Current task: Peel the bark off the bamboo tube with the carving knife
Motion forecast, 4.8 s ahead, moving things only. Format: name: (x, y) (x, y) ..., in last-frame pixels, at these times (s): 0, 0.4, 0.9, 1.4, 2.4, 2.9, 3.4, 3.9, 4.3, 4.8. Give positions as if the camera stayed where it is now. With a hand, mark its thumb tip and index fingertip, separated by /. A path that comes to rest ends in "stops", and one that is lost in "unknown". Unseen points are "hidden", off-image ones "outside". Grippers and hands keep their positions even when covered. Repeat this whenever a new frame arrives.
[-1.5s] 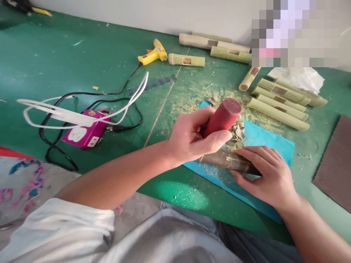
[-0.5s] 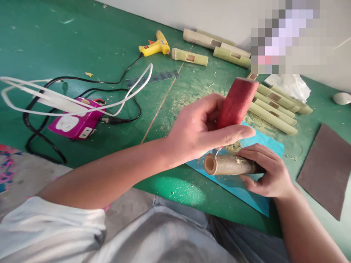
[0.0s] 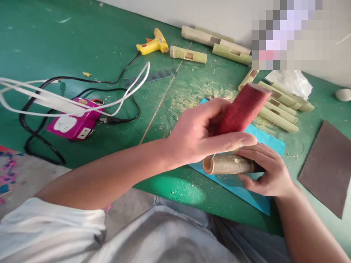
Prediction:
red-handled carving knife: (239, 114) (240, 117) (239, 117) (239, 123) (230, 163) (223, 169) (220, 166) (218, 178) (216, 177) (212, 172)
left hand: (257, 142)/(237, 129) (257, 144)/(235, 133) (257, 143)/(237, 132) (256, 149)/(238, 137) (240, 174)/(258, 166) (245, 188)/(251, 171) (238, 176)/(247, 166) (239, 180)/(250, 174) (234, 175)/(246, 175) (229, 168)/(243, 174)
right hand: (239, 171)/(236, 155) (238, 172)/(235, 155) (237, 172)/(234, 155) (238, 174)/(234, 157) (232, 178)/(232, 163) (232, 174)/(233, 162) (230, 171)/(231, 158) stops

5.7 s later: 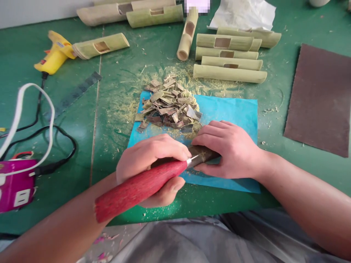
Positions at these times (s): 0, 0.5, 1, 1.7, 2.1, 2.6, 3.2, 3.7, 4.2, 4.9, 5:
red-handled carving knife: (147, 185) (145, 175) (144, 174) (152, 180) (125, 204) (136, 185) (152, 185) (148, 184) (148, 177) (153, 174) (153, 174)
left hand: (190, 182)/(192, 162) (195, 166)/(185, 157) (195, 171)/(189, 159) (197, 172)/(198, 162) (179, 172)/(187, 176) (186, 171)/(188, 168) (200, 185)/(201, 167) (199, 183)/(197, 167) (198, 177)/(192, 161) (202, 180)/(198, 161) (202, 180)/(198, 160)

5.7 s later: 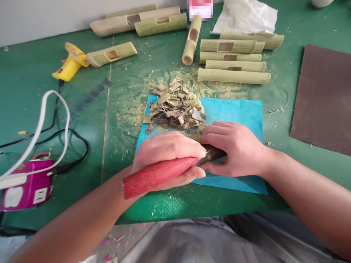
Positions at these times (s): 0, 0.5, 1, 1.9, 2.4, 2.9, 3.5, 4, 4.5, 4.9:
red-handled carving knife: (163, 173) (156, 188) (127, 194) (158, 175) (159, 172) (163, 172) (159, 170) (161, 172) (162, 174) (163, 175)
dark bamboo tube with bark: (205, 154) (201, 155) (197, 157) (203, 157) stops
left hand: (210, 177)/(206, 160) (196, 170)/(204, 170) (180, 171)/(185, 173) (205, 180)/(203, 164) (208, 180)/(202, 160) (208, 175)/(206, 162) (207, 184)/(205, 161) (198, 169)/(202, 160) (196, 170)/(201, 162) (199, 174)/(201, 163)
right hand: (203, 161)/(201, 151) (200, 165)/(201, 152) stops

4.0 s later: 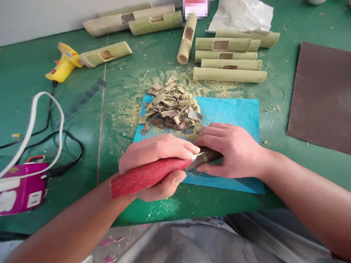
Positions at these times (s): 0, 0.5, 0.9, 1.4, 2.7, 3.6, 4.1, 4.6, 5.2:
red-handled carving knife: (154, 173) (155, 176) (155, 176) (153, 180) (156, 178) (133, 178) (150, 175) (112, 188) (121, 190)
left hand: (192, 170)/(196, 160) (189, 171)/(195, 163) (193, 174)/(195, 163) (192, 168)/(198, 167) (196, 169)/(201, 168) (179, 168)/(180, 165) (190, 169)/(190, 165) (160, 169)/(161, 170) (172, 168)/(176, 176)

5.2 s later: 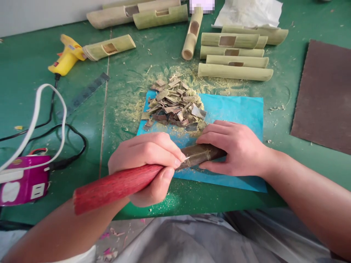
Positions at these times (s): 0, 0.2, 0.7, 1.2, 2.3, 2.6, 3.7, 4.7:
red-handled carving knife: (126, 183) (119, 182) (138, 182) (132, 187) (151, 179) (156, 180) (153, 189) (158, 186)
dark bamboo tube with bark: (196, 155) (196, 154) (199, 156) (198, 156) (201, 156) stops
left hand: (176, 164)/(181, 172) (172, 167)/(173, 170) (195, 175)/(190, 171) (186, 163)/(185, 172) (199, 182)/(198, 167) (200, 185)/(201, 167) (194, 171)/(199, 168) (203, 181)/(205, 168)

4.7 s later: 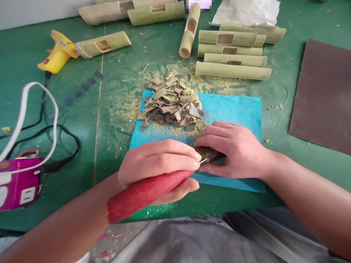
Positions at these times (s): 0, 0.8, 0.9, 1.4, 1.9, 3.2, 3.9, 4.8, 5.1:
red-handled carving knife: (155, 189) (132, 204) (131, 201) (151, 181) (127, 203) (117, 205) (120, 199) (132, 205) (142, 191)
left hand: (201, 183)/(204, 170) (185, 175)/(191, 180) (186, 173)/(191, 177) (199, 172)/(199, 165) (181, 172)/(186, 178) (177, 170)/(184, 176) (181, 168)/(187, 177) (184, 172)/(191, 181) (191, 174)/(194, 171)

